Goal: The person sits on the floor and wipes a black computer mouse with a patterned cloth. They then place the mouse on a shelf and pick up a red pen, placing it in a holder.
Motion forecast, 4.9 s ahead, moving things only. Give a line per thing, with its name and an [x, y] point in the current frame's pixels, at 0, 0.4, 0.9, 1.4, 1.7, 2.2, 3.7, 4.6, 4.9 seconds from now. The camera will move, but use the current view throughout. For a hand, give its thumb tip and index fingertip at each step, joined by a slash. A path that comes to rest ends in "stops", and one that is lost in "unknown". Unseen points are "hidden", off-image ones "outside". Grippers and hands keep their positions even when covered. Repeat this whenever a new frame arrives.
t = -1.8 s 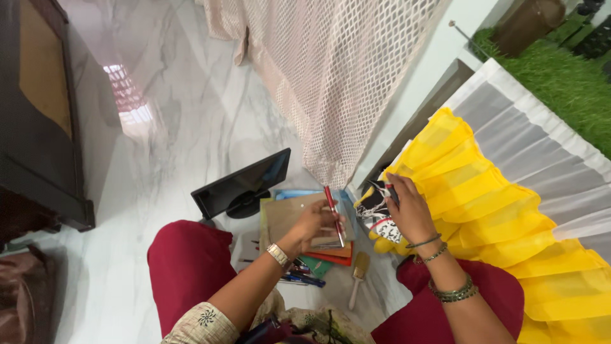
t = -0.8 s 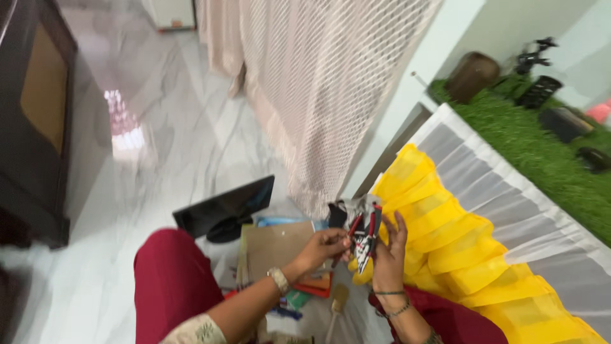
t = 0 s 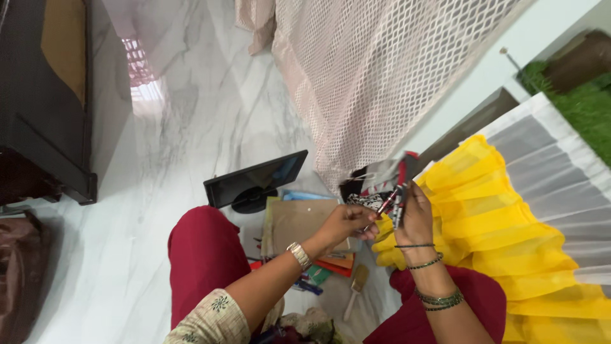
red pen with silver trim: [384, 207] [340, 209] [347, 215] [347, 205] [346, 198] [346, 188] [348, 195] [356, 194] [359, 194]
black, grey and red patterned cloth: [387, 186] [344, 207] [357, 197] [346, 199] [351, 200] [356, 192] [333, 187] [345, 182] [354, 180]
left hand: [371, 214]/[377, 219] [333, 221]/[337, 216] [338, 219]/[343, 221] [332, 217]/[339, 220] [335, 219]/[340, 222] [329, 205]/[333, 207] [332, 209]/[339, 220] [335, 215]/[340, 219] [335, 216]/[341, 222]
right hand: [407, 184]/[398, 182] [353, 204]/[348, 203] [377, 191]/[371, 191] [356, 198]/[350, 193] [365, 197]/[362, 193] [363, 195]/[365, 190] [349, 203]/[347, 193] [362, 196]/[358, 187] [364, 194]/[362, 185]

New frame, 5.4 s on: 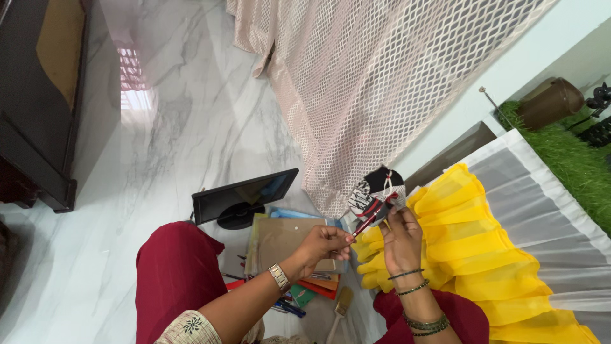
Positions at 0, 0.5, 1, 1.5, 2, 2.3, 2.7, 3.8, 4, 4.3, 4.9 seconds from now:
red pen with silver trim: [372, 217] [363, 206] [361, 205] [367, 209] [373, 210] [371, 211] [329, 208] [323, 209] [326, 205] [324, 198] [359, 231]
black, grey and red patterned cloth: [376, 196] [345, 207] [336, 214] [344, 212] [350, 208] [349, 211] [329, 246] [332, 258] [333, 254] [342, 244] [357, 216]
left hand: [348, 238]/[351, 241] [345, 233]/[347, 239] [340, 232]/[343, 239] [344, 229]/[352, 242] [344, 229]/[348, 237] [341, 223]/[341, 248] [334, 208]/[333, 210] [320, 199]/[322, 194] [334, 213]/[335, 208] [329, 205]/[330, 200] [355, 248]/[350, 247]
right hand: [393, 210]/[392, 204] [356, 221]/[355, 220] [350, 228]/[346, 223] [364, 219]/[354, 223] [369, 217]/[362, 213] [367, 217]/[361, 212] [336, 237]/[340, 228] [336, 246]/[336, 241] [338, 241]/[338, 239] [353, 233]/[348, 230] [368, 218]/[363, 213]

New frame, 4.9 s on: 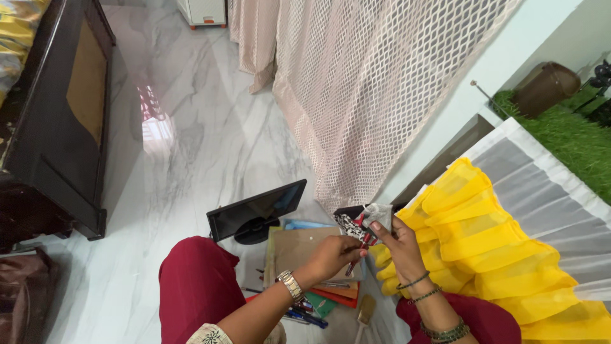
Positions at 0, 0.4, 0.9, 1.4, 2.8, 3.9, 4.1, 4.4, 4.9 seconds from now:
red pen with silver trim: [368, 237] [374, 234] [372, 236] [372, 236] [375, 234] [380, 227] [381, 228] [395, 220] [401, 219]
black, grey and red patterned cloth: [365, 222] [383, 213] [367, 222] [375, 217] [384, 215] [369, 234] stops
left hand: [365, 254]/[360, 253] [361, 259]/[356, 251] [360, 249]/[364, 252] [358, 252]/[359, 249] [355, 244]/[358, 248] [355, 239]/[358, 242] [355, 240]/[358, 243] [351, 236]/[355, 240] [358, 228]/[360, 234]
right hand: [376, 224]/[371, 219] [391, 217]/[389, 211] [376, 227]/[373, 220] [385, 220]/[382, 214] [393, 217]/[391, 211] [388, 224]/[381, 223] [395, 221]/[392, 216] [413, 214]/[411, 210] [414, 215]/[420, 201]

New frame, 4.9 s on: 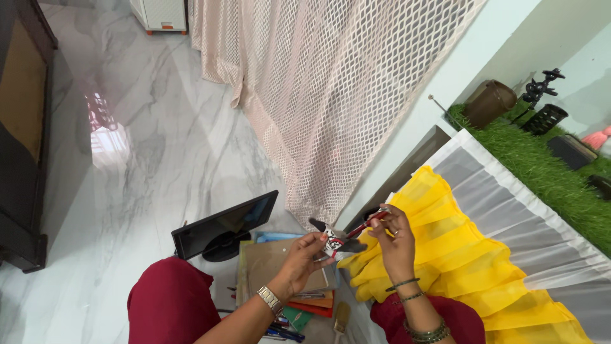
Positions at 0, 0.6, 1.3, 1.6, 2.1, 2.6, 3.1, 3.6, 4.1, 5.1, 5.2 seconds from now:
red pen with silver trim: [365, 226] [390, 212] [540, 120] [576, 89] [518, 78] [511, 82] [501, 86] [493, 84] [498, 85] [500, 90] [501, 90]
black, grey and red patterned cloth: [336, 242] [357, 222] [478, 143] [482, 137] [477, 138] [436, 150] [387, 168] [358, 184] [353, 187] [357, 193] [357, 193]
brown pen holder: [488, 103] [488, 103] [488, 103] [488, 103] [488, 103] [488, 103] [482, 112] stops
left hand: [325, 237]/[327, 243] [346, 229]/[349, 223] [467, 152]/[469, 143] [475, 140]/[475, 131] [471, 142]/[468, 137] [423, 155]/[420, 147] [372, 174]/[371, 169] [344, 188]/[346, 183] [341, 191]/[341, 186] [343, 196]/[344, 191] [344, 196]/[344, 192]
right hand: [376, 221]/[380, 207] [396, 213]/[403, 196] [553, 121]/[573, 106] [585, 86]/outside [508, 84]/[524, 62] [505, 88]/[526, 64] [485, 89]/[525, 66] [475, 96]/[513, 67] [475, 99]/[521, 71] [477, 105]/[518, 80] [477, 105]/[515, 81]

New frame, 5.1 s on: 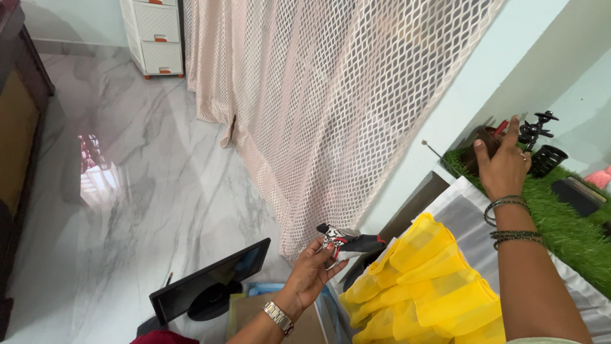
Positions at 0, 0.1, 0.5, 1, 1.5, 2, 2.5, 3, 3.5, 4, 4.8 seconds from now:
red pen with silver trim: [500, 129] [502, 129] [512, 132] [514, 132] [512, 134] [503, 130] [499, 121] [498, 123] [490, 125] [495, 126] hidden
black, grey and red patterned cloth: [347, 244] [347, 244] [347, 244] [348, 244] [347, 243] [347, 242] [346, 243] [345, 243] [345, 243] [335, 243] [271, 307]
left hand: [331, 247]/[332, 241] [332, 247]/[333, 242] [332, 248]/[334, 242] [333, 247]/[334, 242] [331, 246]/[334, 240] [332, 245]/[335, 240] [331, 246]/[331, 242] [331, 247]/[332, 241] [332, 246]/[332, 241] [321, 248]/[323, 241] [266, 304]/[269, 300]
right hand: [477, 144]/[520, 118] [477, 144]/[516, 119] [480, 149]/[508, 125] [484, 142]/[506, 131] [487, 136]/[501, 138] [480, 133]/[495, 138] [477, 150]/[494, 138] [477, 145]/[496, 140] [478, 144]/[494, 139] [495, 151]/[495, 145] [272, 308]/[269, 301]

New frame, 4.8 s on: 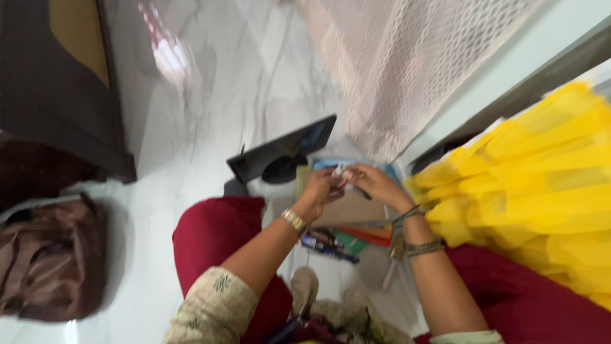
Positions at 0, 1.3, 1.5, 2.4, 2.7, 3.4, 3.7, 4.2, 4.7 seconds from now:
black, grey and red patterned cloth: [346, 179] hidden hidden hidden hidden hidden hidden [335, 252] [365, 240]
left hand: [341, 176]/[343, 173] [364, 186]/[367, 187] [363, 189]/[366, 188] [361, 186]/[367, 185] [362, 188]/[368, 186] [361, 188]/[367, 187] [360, 187]/[366, 187] [366, 191]/[371, 192] [358, 235]/[355, 220]
right hand: [349, 178]/[344, 173] [321, 238]/[324, 225] [317, 237]/[320, 224] [318, 242]/[321, 232] [318, 242]/[320, 234] [317, 247]/[319, 241] [317, 247]/[319, 243] [333, 251]/[335, 250] [371, 242]/[363, 235]

